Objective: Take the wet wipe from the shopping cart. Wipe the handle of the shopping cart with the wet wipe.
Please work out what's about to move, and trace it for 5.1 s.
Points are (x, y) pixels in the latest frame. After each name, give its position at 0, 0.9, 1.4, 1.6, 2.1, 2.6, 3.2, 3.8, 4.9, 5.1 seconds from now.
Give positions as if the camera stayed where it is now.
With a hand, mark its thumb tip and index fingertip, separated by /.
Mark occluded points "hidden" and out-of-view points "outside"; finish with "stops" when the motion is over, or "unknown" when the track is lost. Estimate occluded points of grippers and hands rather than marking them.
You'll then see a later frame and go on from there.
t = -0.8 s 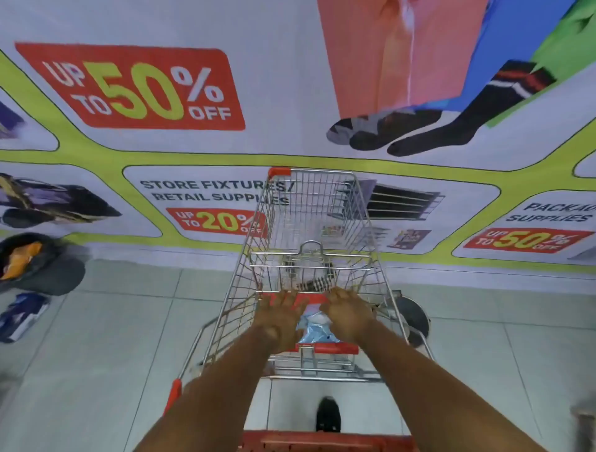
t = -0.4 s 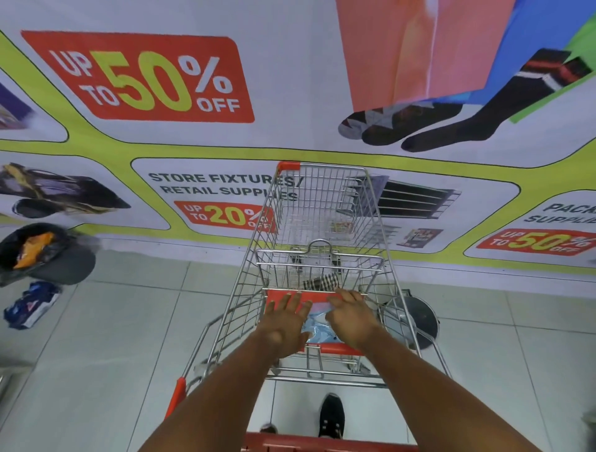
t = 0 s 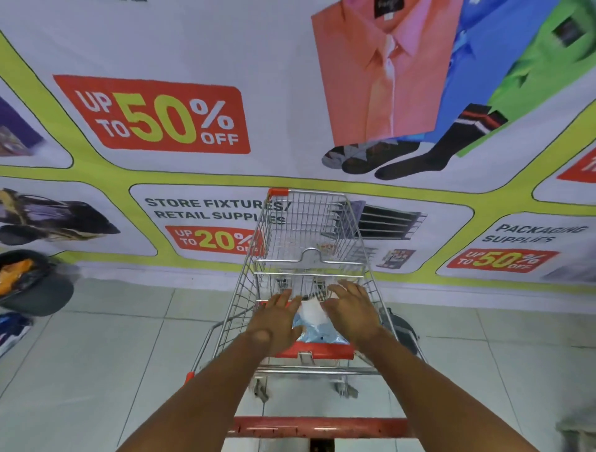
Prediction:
white wet wipe: (313, 311) (307, 311) (313, 298) (318, 303) (382, 370) (441, 421) (428, 411) (396, 414) (216, 409) (193, 407)
left hand: (301, 326)/(298, 294) (286, 322)/(286, 299) (302, 313)/(295, 276) (311, 306)/(314, 285) (357, 357)/(362, 339) (293, 393)/(298, 360) (247, 399)/(249, 368) (203, 445)/(214, 402) (165, 451)/(198, 382) outside/(188, 381)
right hand: (333, 318)/(331, 314) (321, 306)/(322, 307) (328, 298)/(327, 300) (333, 308)/(332, 304) (405, 390)/(402, 378) outside outside/(427, 439) outside outside outside/(182, 437)

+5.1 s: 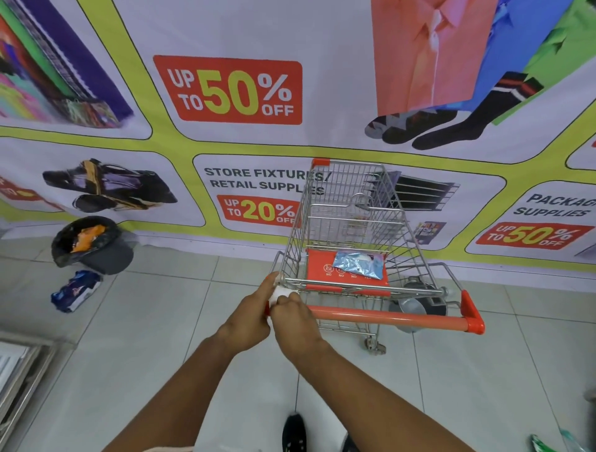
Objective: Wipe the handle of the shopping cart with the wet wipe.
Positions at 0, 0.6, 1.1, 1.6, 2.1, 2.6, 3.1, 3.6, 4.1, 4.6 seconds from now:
white wet wipe: (280, 294) (289, 298) (389, 306) (447, 309) (328, 304) (276, 300) (299, 304) (369, 308) (463, 314) (461, 293)
left hand: (265, 321)/(280, 271) (270, 322)/(285, 269) (267, 321)/(289, 273) (269, 318)/(289, 278) (266, 321)/(285, 272) (267, 318)/(278, 270) (272, 320)/(283, 269) (271, 319)/(287, 274) (272, 326)/(300, 288) (359, 312)/(361, 268)
right hand: (289, 320)/(276, 309) (307, 343)/(295, 329) (411, 351)/(391, 333) (469, 352)/(447, 337) (352, 336)/(330, 324) (289, 320)/(279, 314) (314, 321)/(300, 313) (386, 342)/(369, 331) (475, 343)/(462, 338) (468, 307)/(467, 301)

